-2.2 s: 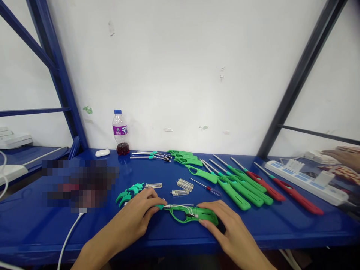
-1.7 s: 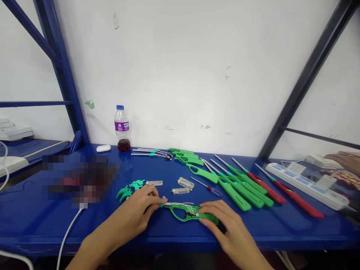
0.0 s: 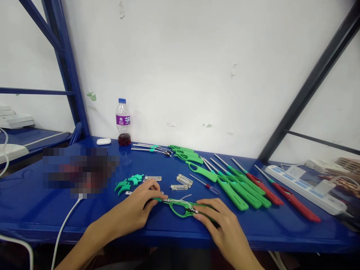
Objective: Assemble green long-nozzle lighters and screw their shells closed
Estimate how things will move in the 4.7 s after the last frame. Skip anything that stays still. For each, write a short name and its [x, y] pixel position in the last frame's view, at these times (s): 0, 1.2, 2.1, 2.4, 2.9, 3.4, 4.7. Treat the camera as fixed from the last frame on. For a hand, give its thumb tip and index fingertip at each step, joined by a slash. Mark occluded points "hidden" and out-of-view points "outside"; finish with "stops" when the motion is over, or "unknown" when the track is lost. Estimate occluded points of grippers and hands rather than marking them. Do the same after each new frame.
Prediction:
teal plastic trigger: [124, 184] [126, 183] [186, 208] stops
left hand: [160, 198]/[169, 200] [122, 180]/[127, 181] [176, 200]/[184, 205] [178, 198]/[185, 203] [175, 199]/[185, 206] [169, 198]/[187, 204] [174, 200]/[188, 205]

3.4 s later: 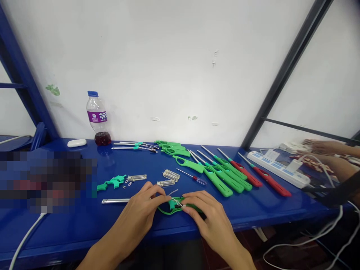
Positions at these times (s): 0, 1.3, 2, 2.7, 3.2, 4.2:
left hand: [153, 197]/[173, 200] [159, 199]/[174, 201] [161, 201]/[175, 201] [162, 199]/[175, 199] [159, 199]/[175, 201] [156, 197]/[172, 202]

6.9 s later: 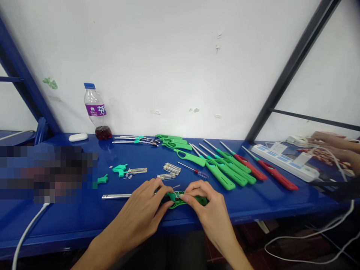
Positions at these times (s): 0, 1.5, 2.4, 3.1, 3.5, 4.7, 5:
green long-nozzle lighter with open shell: [177, 200] [174, 200] [168, 197] [161, 201] stops
clear lighter gas tank: [166, 176] [166, 176] [166, 176] [166, 176] [172, 172] [180, 167] [168, 173]
left hand: [168, 200]/[174, 196] [169, 196]/[175, 198] [147, 189]/[159, 195] [112, 162]/[117, 158] [145, 181]/[150, 183] [149, 177]/[147, 181] [140, 181]/[138, 185]
right hand: [181, 192]/[185, 196] [187, 197]/[181, 197] [191, 170]/[188, 167] [172, 175]/[166, 173] [173, 172]/[170, 172] [182, 168]/[179, 166] [168, 178]/[166, 175]

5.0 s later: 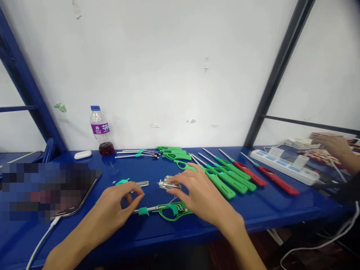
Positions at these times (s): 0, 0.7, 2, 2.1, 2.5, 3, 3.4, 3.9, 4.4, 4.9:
green long-nozzle lighter with open shell: [173, 211] [173, 211] [173, 211] [173, 211] [173, 211] [173, 211] [173, 211] [173, 211] [181, 209] [184, 210]
clear lighter gas tank: [169, 184] [155, 195] [152, 193] [151, 193] [138, 195] [134, 198] [132, 198] [147, 191] [206, 169] [195, 197]
small metal valve lever: hidden [142, 191] [143, 185] [141, 186] [129, 190] [127, 191] [126, 191] [139, 190] [200, 165] [188, 198]
left hand: [143, 194]/[142, 199] [139, 190]/[142, 195] [137, 186]/[144, 182] [136, 186]/[142, 184] [118, 188]/[115, 207] [109, 206]/[113, 223] [111, 206]/[115, 222] [122, 193]/[120, 216] [169, 202]/[174, 195] [174, 196]/[180, 197]
right hand: [169, 190]/[167, 186] [156, 200]/[152, 199] [152, 196]/[149, 195] [151, 199]/[147, 197] [140, 203]/[135, 202] [135, 206]/[132, 213] [134, 206]/[130, 211] [149, 196]/[142, 193] [205, 171]/[203, 171] [197, 190]/[193, 198]

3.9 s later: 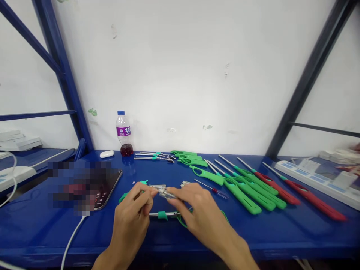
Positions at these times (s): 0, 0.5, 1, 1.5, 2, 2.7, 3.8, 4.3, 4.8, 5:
green long-nozzle lighter with open shell: [179, 218] [199, 217] stops
clear lighter gas tank: [167, 194] [229, 178] [216, 206] [210, 206] [209, 207] stops
small metal valve lever: [160, 192] [222, 173] [208, 207] [204, 207] [203, 207] hidden hidden hidden hidden hidden
left hand: [145, 193]/[144, 216] [188, 208]/[193, 201] [192, 202]/[198, 204] [196, 205]/[201, 208] [195, 205]/[202, 209] [193, 203]/[200, 206] [196, 207]/[200, 215] stops
right hand: [170, 199]/[163, 195] [228, 180]/[224, 180] [219, 199]/[214, 207] [212, 201]/[207, 205] [211, 203]/[205, 204] [210, 207]/[205, 204] [211, 211]/[204, 206] [212, 209]/[206, 206] [212, 212]/[206, 207] [211, 212]/[205, 206]

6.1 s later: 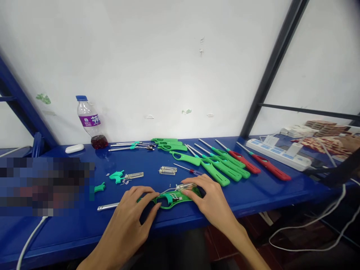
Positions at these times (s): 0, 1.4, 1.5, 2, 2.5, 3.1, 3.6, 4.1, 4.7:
green long-nozzle lighter with open shell: [172, 200] [171, 206] [172, 205] [174, 203] [175, 204] [175, 205] [172, 204] [166, 206] [163, 206]
teal plastic trigger: [168, 198] [165, 206] [165, 205] hidden hidden hidden [165, 204] stops
clear lighter gas tank: [186, 187] [184, 198] [183, 196] [182, 197] [182, 199] [181, 201] [182, 201] [182, 199] [178, 202]
left hand: [157, 202]/[161, 196] [152, 205]/[169, 198] [159, 209]/[173, 197] [165, 210]/[177, 199] [165, 210]/[177, 201] [165, 210]/[178, 201] [166, 209]/[174, 189] [152, 203]/[162, 197] [141, 198]/[146, 204]
right hand: [183, 189]/[181, 183] [182, 197]/[176, 195] [182, 196]/[176, 194] [184, 194]/[176, 196] [192, 198]/[174, 195] [190, 199]/[173, 199] [187, 202]/[176, 196] [170, 216]/[164, 202] [174, 208]/[165, 202]

